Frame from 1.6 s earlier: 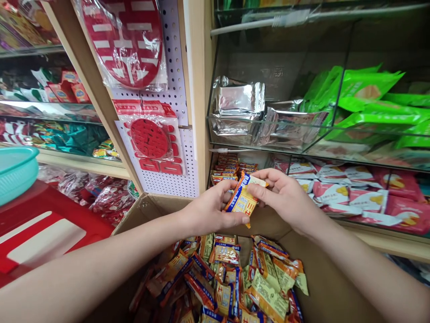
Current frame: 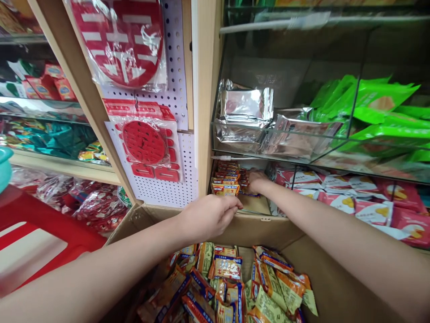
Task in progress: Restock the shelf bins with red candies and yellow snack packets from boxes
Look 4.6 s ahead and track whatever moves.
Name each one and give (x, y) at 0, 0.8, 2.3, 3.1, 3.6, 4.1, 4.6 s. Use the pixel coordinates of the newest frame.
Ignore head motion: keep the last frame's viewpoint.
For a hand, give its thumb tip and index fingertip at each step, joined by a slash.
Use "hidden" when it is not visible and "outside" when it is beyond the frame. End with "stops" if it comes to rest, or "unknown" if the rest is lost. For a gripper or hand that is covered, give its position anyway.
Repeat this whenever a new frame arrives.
orange and blue snack packet: hidden hidden (257, 232) (265, 224) (262, 184) (247, 187) (244, 187)
left hand: (236, 211)/(242, 212) (238, 211)/(240, 206) (265, 241)/(265, 211) (268, 230)/(254, 198) (241, 206)/(240, 206) (238, 208)/(237, 213) (237, 208)/(235, 214)
right hand: (245, 194)/(251, 175) (245, 190)/(251, 176) (274, 229)/(260, 226) (288, 226)/(273, 200) (276, 188)/(270, 184) (251, 201)/(249, 190) (246, 199)/(248, 184)

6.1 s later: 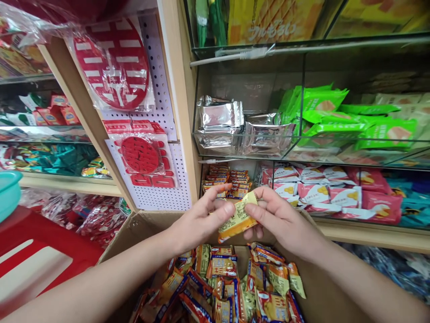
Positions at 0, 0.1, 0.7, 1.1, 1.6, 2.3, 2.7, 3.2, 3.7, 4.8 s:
orange and blue snack packet: (238, 217) (238, 219) (245, 215) (243, 206) (244, 202) (242, 193) (236, 196) stops
left hand: (236, 207)/(235, 190) (243, 216)/(238, 200) (232, 199)/(247, 218) (239, 217)/(236, 192) (236, 217)/(237, 186) (232, 229)/(235, 210) (228, 231)/(233, 209) (227, 231)/(234, 208) (228, 233)/(234, 208) (230, 220)/(235, 206)
right hand: (248, 207)/(247, 211) (251, 201)/(252, 209) (263, 208)/(262, 205) (255, 212)/(254, 189) (258, 201)/(264, 185) (250, 196)/(242, 188) (239, 202)/(240, 193) (236, 205)/(237, 192) (237, 193)/(244, 188) (221, 273)/(217, 271)

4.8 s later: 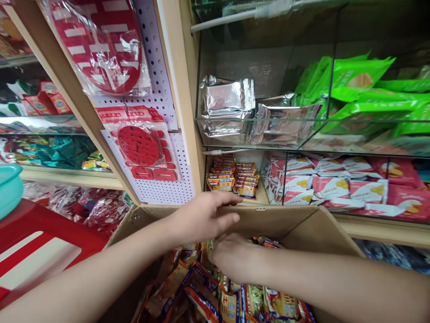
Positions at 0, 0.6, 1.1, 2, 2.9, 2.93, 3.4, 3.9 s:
orange and blue snack packet: hidden (239, 197) (240, 177) (242, 191) (247, 195) stops
left hand: (237, 218)/(242, 201) (244, 209)/(242, 187) (231, 201)/(231, 185) (229, 205)/(222, 211) (232, 216)/(222, 224) (233, 216)/(222, 224) (236, 209)/(226, 217) (237, 210)/(227, 217)
right hand: (226, 271)/(222, 268) (242, 168)/(249, 184) (244, 181)/(245, 172) (249, 197)/(249, 189) (246, 223)/(260, 226) (247, 245)/(263, 248) (292, 295)/(258, 268) (278, 289)/(259, 270)

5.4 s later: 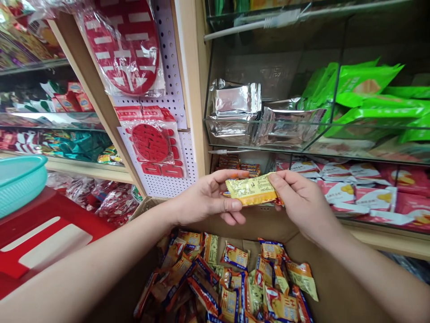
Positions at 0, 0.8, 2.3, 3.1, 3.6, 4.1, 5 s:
orange and blue snack packet: (252, 189) (252, 180) (250, 189) (251, 193) (251, 193) (251, 193) hidden
orange and blue snack packet: (264, 268) (264, 268) (264, 268) (264, 268) hidden hidden (251, 212)
left hand: (246, 206)/(249, 174) (230, 175)/(225, 174) (237, 240)/(237, 216) (237, 229)/(240, 208) (242, 229)/(244, 210) (241, 228)/(244, 208) (250, 202)/(251, 205)
right hand: (272, 177)/(265, 184) (277, 173)/(274, 182) (257, 198)/(257, 191) (252, 183)/(258, 188) (283, 299)/(266, 278) unknown

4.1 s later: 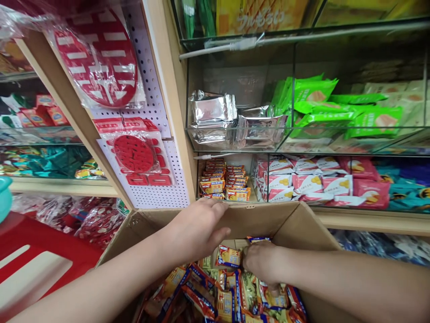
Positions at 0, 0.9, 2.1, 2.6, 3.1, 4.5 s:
orange and blue snack packet: hidden (234, 212) (235, 172) hidden hidden hidden
left hand: (228, 229)/(230, 210) (233, 203)/(235, 205) (221, 201)/(219, 207) (218, 199)/(214, 209) (219, 199)/(218, 206) (220, 201)/(220, 207)

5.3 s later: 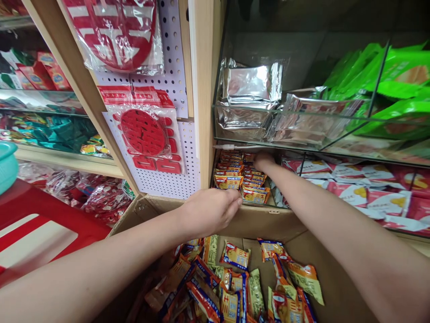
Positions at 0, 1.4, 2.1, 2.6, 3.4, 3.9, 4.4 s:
orange and blue snack packet: (235, 256) (235, 256) hidden hidden (239, 251) (251, 191) (246, 180)
left hand: (242, 202)/(239, 205) (243, 202)/(235, 206) (247, 202)/(235, 206) (244, 203)/(235, 207) (230, 163)/(246, 182) (251, 188)/(250, 167) (249, 192)/(247, 166)
right hand: (254, 166)/(256, 159) (254, 165)/(259, 160) (249, 287)/(235, 268) (245, 284)/(232, 263) (251, 250)/(244, 230) (267, 167)/(257, 176) (260, 177)/(253, 170)

